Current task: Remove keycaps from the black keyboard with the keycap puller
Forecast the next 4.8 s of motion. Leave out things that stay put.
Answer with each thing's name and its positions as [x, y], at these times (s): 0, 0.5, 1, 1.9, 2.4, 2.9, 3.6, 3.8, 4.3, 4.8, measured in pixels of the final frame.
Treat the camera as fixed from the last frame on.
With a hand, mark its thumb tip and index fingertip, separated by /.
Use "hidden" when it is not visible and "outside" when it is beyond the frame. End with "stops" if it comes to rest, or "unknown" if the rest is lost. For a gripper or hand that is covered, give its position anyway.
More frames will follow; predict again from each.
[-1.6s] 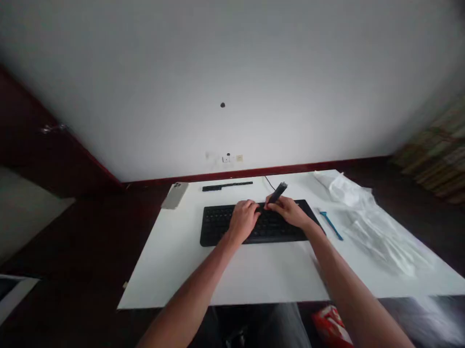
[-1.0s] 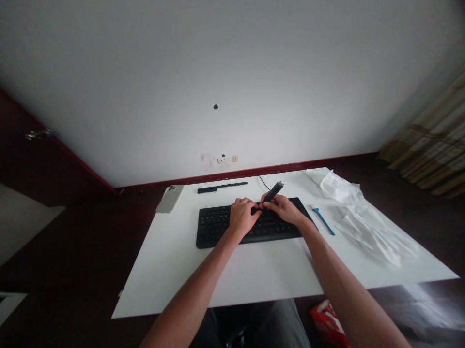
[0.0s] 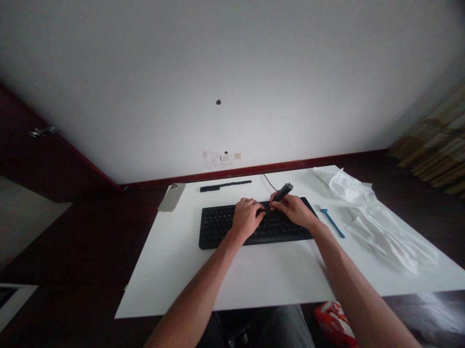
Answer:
black keycap puller: [282, 193] [289, 186] [285, 188] [270, 186] [287, 214] [286, 202] [293, 203] [300, 201] [291, 205] [285, 205]
left hand: [265, 213]/[265, 210] [269, 214]/[267, 207] [280, 216]/[275, 209] [272, 212]/[270, 208] [272, 212]/[271, 208] [274, 212]/[273, 204] [276, 211]/[278, 206] [275, 212]/[276, 208] stops
right hand: [272, 202]/[271, 205] [279, 197]/[277, 195] [277, 199]/[276, 199] [272, 198]/[274, 198] [277, 210]/[277, 209] [274, 202]/[279, 210] [279, 197]/[281, 209] [281, 195]/[286, 210] [277, 198]/[281, 211] [276, 200]/[279, 211]

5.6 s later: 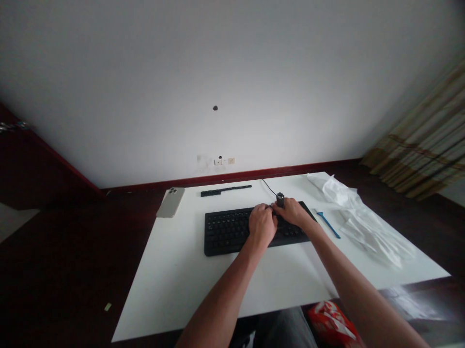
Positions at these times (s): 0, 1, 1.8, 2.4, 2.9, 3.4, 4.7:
black keycap puller: [280, 200] [284, 201] [294, 202] [305, 208] [308, 209] [314, 209] [253, 245]
left hand: [274, 216]/[274, 213] [275, 213]/[275, 210] [280, 215]/[278, 206] [276, 216]/[275, 210] [272, 207]/[273, 207] [272, 208]/[272, 201] [235, 256]/[235, 241]
right hand: [272, 205]/[278, 210] [275, 201]/[278, 212] [282, 197]/[281, 209] [290, 196]/[291, 209] [293, 194]/[291, 207] [295, 193]/[286, 208] [244, 238]/[251, 253]

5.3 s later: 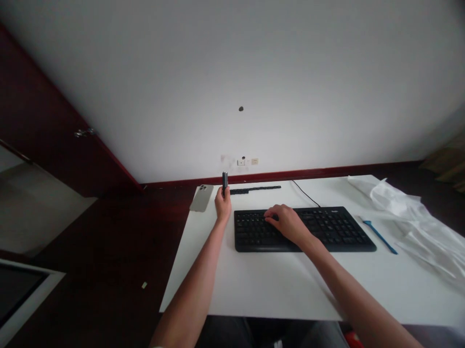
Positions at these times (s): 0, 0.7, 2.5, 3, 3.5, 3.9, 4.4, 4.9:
black keycap puller: [252, 210] [227, 184] stops
black keycap: hidden [263, 202] [250, 191] stops
black keycap: hidden hidden hidden [279, 217] [270, 197] [263, 198] [262, 202] [266, 197]
right hand: [268, 217]/[265, 218] [265, 199]/[261, 199] [271, 200]/[270, 200] [276, 220]/[273, 219] [271, 198]/[265, 196] [272, 200]/[261, 199] [264, 202]/[261, 202] [269, 197]/[266, 198]

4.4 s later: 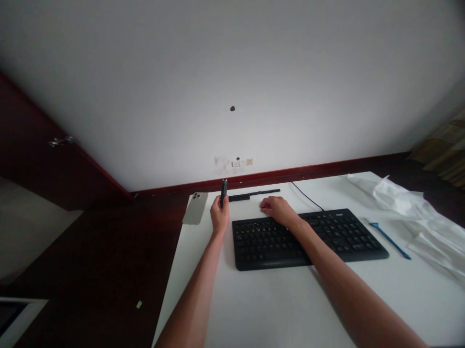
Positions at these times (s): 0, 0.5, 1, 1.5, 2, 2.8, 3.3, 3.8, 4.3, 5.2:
black keycap: [262, 209] [266, 204] [265, 208] [263, 207] [260, 206] [252, 197] stops
right hand: [264, 209]/[261, 208] [268, 202]/[265, 204] [266, 204]/[266, 206] [266, 208]/[260, 204] [262, 207]/[264, 208] [255, 199]/[255, 199] [283, 219]/[280, 218] [282, 222]/[280, 225] [279, 217]/[278, 221] [282, 217]/[282, 218]

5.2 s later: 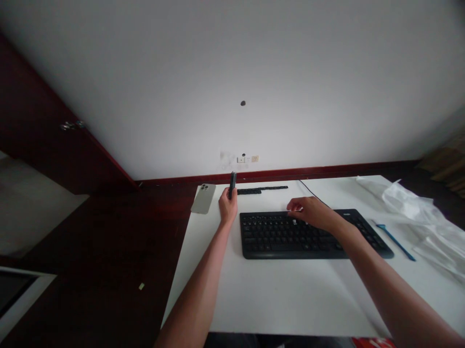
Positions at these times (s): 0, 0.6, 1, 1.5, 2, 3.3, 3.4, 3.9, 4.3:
black keycap: hidden [286, 214] [281, 202] [274, 199] [266, 193] stops
black keycap: hidden hidden hidden hidden hidden [303, 219] [302, 217] [281, 200] [276, 200]
right hand: [290, 212]/[290, 213] [287, 216]/[278, 215] [287, 206]/[278, 203] [282, 203]/[280, 200] [268, 195]/[268, 196] [297, 222]/[293, 220] [296, 219]/[292, 217] [285, 203]/[280, 198] [278, 200]/[278, 200]

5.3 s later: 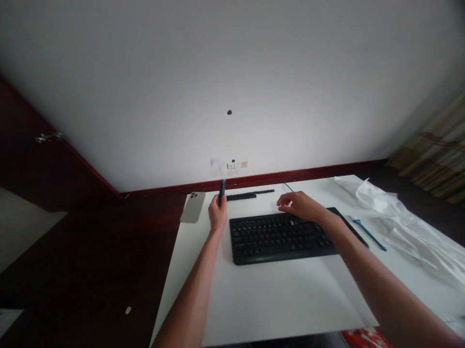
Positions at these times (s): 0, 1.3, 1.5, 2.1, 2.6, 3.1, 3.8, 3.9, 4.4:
black keycap: hidden [270, 203] [263, 199] [259, 195] stops
black keycap: hidden hidden hidden hidden [291, 222] [276, 205] [270, 202] [268, 201] [263, 197]
right hand: [280, 207]/[278, 207] [273, 204]/[273, 204] [266, 200]/[266, 200] [261, 197]/[263, 197] [291, 222]/[289, 222] [276, 203]/[276, 206] [272, 204]/[273, 203] [270, 202]/[270, 201] [264, 200]/[267, 198]

